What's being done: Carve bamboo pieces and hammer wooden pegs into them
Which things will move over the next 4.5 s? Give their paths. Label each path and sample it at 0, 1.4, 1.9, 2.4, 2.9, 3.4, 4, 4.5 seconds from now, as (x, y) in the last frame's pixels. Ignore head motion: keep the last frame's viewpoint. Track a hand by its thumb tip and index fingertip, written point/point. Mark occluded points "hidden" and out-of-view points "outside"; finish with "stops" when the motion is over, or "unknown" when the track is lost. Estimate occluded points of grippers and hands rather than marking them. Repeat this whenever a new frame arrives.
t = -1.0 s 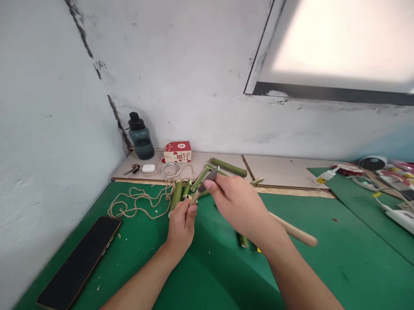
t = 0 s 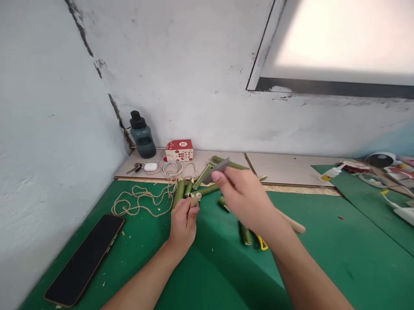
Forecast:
wooden-handled hammer: (260, 200) (258, 204) (265, 197) (293, 209) (311, 233) (308, 234) stops
wooden-handled carving chisel: (195, 200) (195, 197) (199, 200) (202, 204) (197, 212) (237, 224) (251, 238) (262, 237)
short green bamboo piece: hidden hidden hidden hidden hidden (214, 220) (222, 223) (229, 230)
left hand: (198, 206)/(200, 211) (198, 203)/(197, 215) (199, 204)/(197, 216) (203, 209)/(197, 219) (201, 222)/(200, 209) (216, 223)/(210, 216) (227, 228)/(228, 219) (233, 238)/(236, 225)
right hand: (218, 168)/(230, 189) (215, 171)/(228, 192) (231, 161)/(236, 185) (248, 170)/(254, 184) (273, 199)/(271, 195) (241, 214)/(240, 194) (239, 226)/(235, 235) (252, 221)/(242, 232)

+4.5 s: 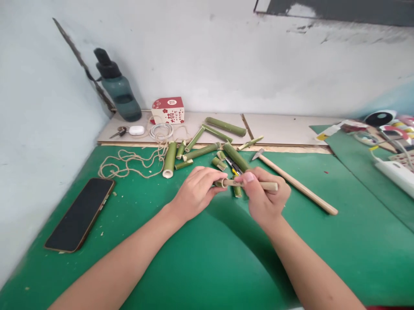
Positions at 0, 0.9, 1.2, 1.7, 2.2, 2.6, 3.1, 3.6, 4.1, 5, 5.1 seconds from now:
wooden-handled carving chisel: (254, 185) (259, 189) (251, 190) (245, 188) (251, 187) (256, 187) (237, 187) (238, 186) (244, 180) (236, 180) (236, 179)
short green bamboo piece: (221, 183) (205, 174) (206, 176) (208, 177) (209, 174) (193, 167) (195, 172) (197, 172) (207, 172) (211, 185) (211, 185)
left hand: (225, 190)/(228, 177) (212, 175)/(204, 173) (214, 177)/(204, 175) (216, 179)/(206, 177) (218, 178)/(212, 163) (188, 153)/(190, 164) (195, 158)/(196, 166) (197, 159)/(200, 170) (207, 167)/(210, 172) (223, 189)/(224, 182) (223, 190)/(223, 184)
right hand: (245, 171)/(234, 183) (253, 183)/(241, 188) (241, 185)/(234, 190) (228, 183)/(230, 188) (237, 178)/(234, 186) (245, 181)/(236, 184) (222, 189)/(219, 184) (222, 186)/(219, 183) (226, 177)/(222, 175) (222, 179)/(223, 186) (222, 179)/(223, 186)

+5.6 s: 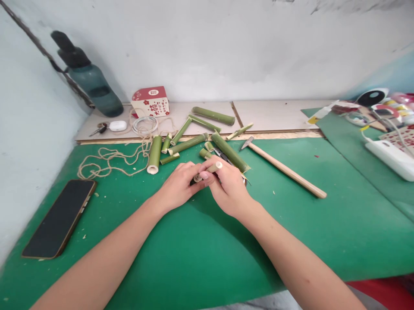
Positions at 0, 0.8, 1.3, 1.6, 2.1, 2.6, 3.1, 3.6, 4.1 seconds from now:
wooden-handled carving chisel: (210, 171) (206, 170) (196, 182) stops
short green bamboo piece: (197, 178) (180, 163) (186, 166) (185, 164) (185, 167) (187, 167) (190, 174) stops
yellow utility knife: hidden hidden (228, 164) (228, 164) (231, 162) (214, 175) (212, 179) stops
short notched bamboo piece: hidden hidden (225, 177) (225, 177) (224, 177) hidden hidden hidden (210, 187)
left hand: (210, 181)/(207, 178) (182, 162)/(182, 156) (199, 169)/(190, 160) (190, 164)/(191, 149) (182, 162)/(188, 159) (183, 160)/(195, 160) (189, 166)/(198, 167) (185, 161)/(192, 165) (187, 163)/(195, 166)
right hand: (201, 172)/(203, 178) (208, 171)/(197, 172) (227, 161)/(224, 159) (230, 164)/(227, 158) (230, 165)/(223, 159) (204, 177)/(205, 179) (202, 180)/(207, 184) (202, 184)/(211, 190) (202, 179)/(209, 186)

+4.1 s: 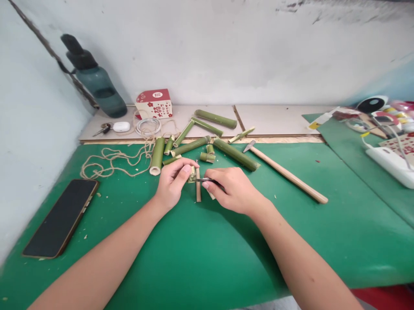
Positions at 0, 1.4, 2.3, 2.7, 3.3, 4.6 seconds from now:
short green bamboo piece: (191, 175) (181, 162) (175, 172) (175, 168) (180, 172) hidden
yellow utility knife: (213, 182) (231, 159) (206, 191) (213, 186) (218, 170) (213, 185)
left hand: (190, 165)/(198, 169) (178, 161)/(179, 159) (167, 164)/(176, 172) (167, 161)/(173, 165) (183, 171)/(183, 166) (186, 183)/(188, 181)
right hand: (204, 181)/(210, 189) (224, 160)/(222, 153) (197, 200)/(200, 187) (201, 193)/(205, 185) (215, 171)/(213, 171) (197, 193)/(193, 193)

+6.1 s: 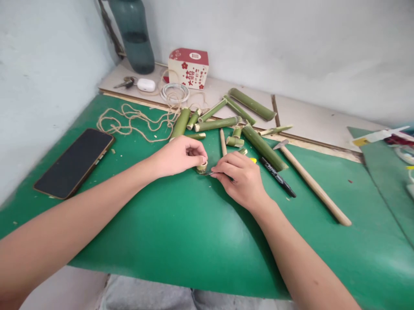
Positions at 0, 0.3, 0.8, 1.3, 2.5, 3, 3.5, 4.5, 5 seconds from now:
yellow utility knife: (232, 169) (229, 167) (227, 167) (231, 167) (226, 166) (228, 167) (231, 168) (233, 169) (242, 168)

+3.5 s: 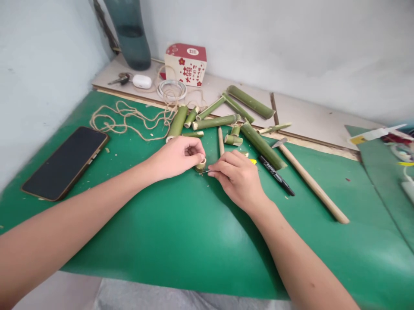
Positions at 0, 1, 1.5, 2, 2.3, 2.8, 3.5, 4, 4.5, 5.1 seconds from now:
wooden-handled carving chisel: (221, 144) (221, 144) (221, 144) (221, 144) (221, 144) (221, 144) (221, 144) (221, 144) (229, 143) (255, 196)
short green bamboo piece: (201, 164) (201, 164) (202, 165) (205, 166) (205, 168) (203, 167) (201, 189) (199, 195) (196, 186) (187, 172)
yellow utility knife: (231, 168) (241, 171) (261, 167) (299, 155) hidden hidden (304, 186) (266, 182) (255, 178) (255, 178)
left hand: (206, 159)/(203, 160) (207, 159)/(202, 161) (208, 159)/(204, 162) (204, 155)/(205, 155) (208, 173)/(205, 168) (205, 172)/(200, 171) (219, 195)/(211, 181) (227, 215)/(204, 197) (201, 170)/(218, 175) (209, 173)/(206, 139)
right hand: (210, 169)/(211, 171) (208, 169)/(210, 172) (215, 168)/(213, 171) (234, 160)/(236, 159) (241, 157)/(243, 157) (248, 156)/(251, 157) (220, 167)/(219, 167) (213, 161)/(217, 147) (233, 153)/(227, 148) (307, 213)/(286, 207)

